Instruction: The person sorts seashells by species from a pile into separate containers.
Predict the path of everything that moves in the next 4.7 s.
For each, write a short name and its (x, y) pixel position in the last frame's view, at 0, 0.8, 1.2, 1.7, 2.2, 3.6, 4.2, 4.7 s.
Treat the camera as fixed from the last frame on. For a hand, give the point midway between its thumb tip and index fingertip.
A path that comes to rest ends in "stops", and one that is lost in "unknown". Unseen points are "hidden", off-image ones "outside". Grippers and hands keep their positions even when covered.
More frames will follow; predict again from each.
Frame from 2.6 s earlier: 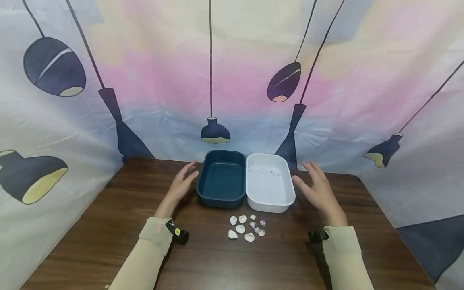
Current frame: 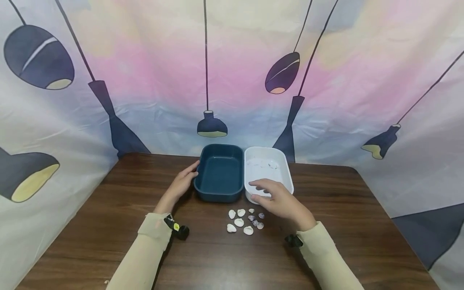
right hand: (245, 192) (231, 206) (233, 213) (236, 216) (239, 216) (237, 219) (234, 214) (231, 209)

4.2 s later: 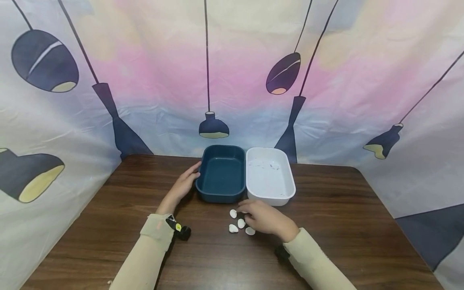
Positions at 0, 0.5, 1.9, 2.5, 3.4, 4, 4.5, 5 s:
white seashell: (245, 212) (242, 206) (229, 177) (227, 177) (222, 179) stops
right hand: (236, 214) (233, 209) (219, 182) (216, 181) (216, 182) (218, 188) (216, 204) (218, 211)

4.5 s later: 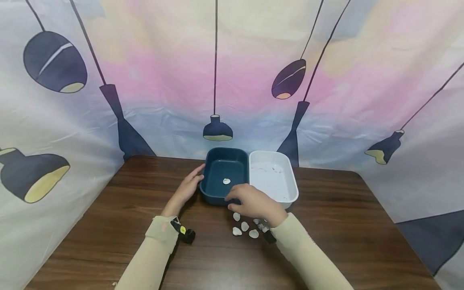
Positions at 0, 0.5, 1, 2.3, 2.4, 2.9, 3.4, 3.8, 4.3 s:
white seashell: (236, 217) (236, 216) (236, 215) (234, 216) (235, 216) (234, 216) (235, 213) (236, 211) (235, 207)
right hand: (220, 206) (223, 213) (223, 219) (227, 220) (227, 220) (226, 219) (225, 219) (227, 214) (226, 209)

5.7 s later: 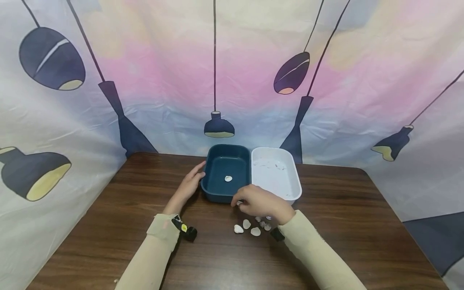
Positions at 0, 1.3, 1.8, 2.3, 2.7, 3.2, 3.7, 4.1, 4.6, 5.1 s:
white seashell: (240, 203) (238, 189) (237, 182) (235, 179) (235, 178) stops
right hand: (230, 207) (227, 193) (227, 186) (226, 182) (226, 178) (222, 183) (232, 196) (233, 206) (236, 218) (238, 228)

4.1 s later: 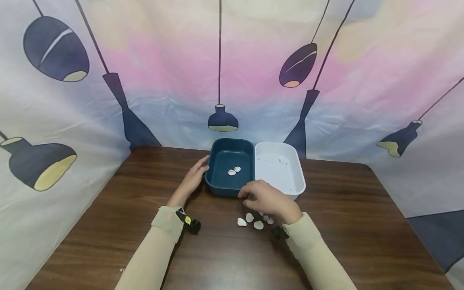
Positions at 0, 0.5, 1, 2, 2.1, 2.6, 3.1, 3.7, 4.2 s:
white seashell: (249, 217) (249, 217) (249, 216) (246, 206) (245, 203) (241, 197) (236, 189) (236, 179) (236, 175)
right hand: (237, 201) (239, 212) (241, 222) (237, 209) (236, 207) (230, 200) (226, 191) (227, 181) (227, 177)

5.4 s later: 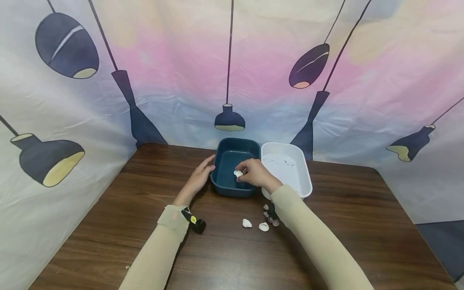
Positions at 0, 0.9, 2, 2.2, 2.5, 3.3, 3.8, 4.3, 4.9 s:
white seashell: (239, 173) (233, 183) stops
white seashell: (247, 223) (247, 223) (246, 222) (246, 222) (247, 221) (247, 220) (244, 216) (246, 207) (245, 193)
right hand: (230, 175) (227, 184) (237, 227) (237, 227) (238, 227) (239, 225) (236, 220) (237, 211) (236, 197)

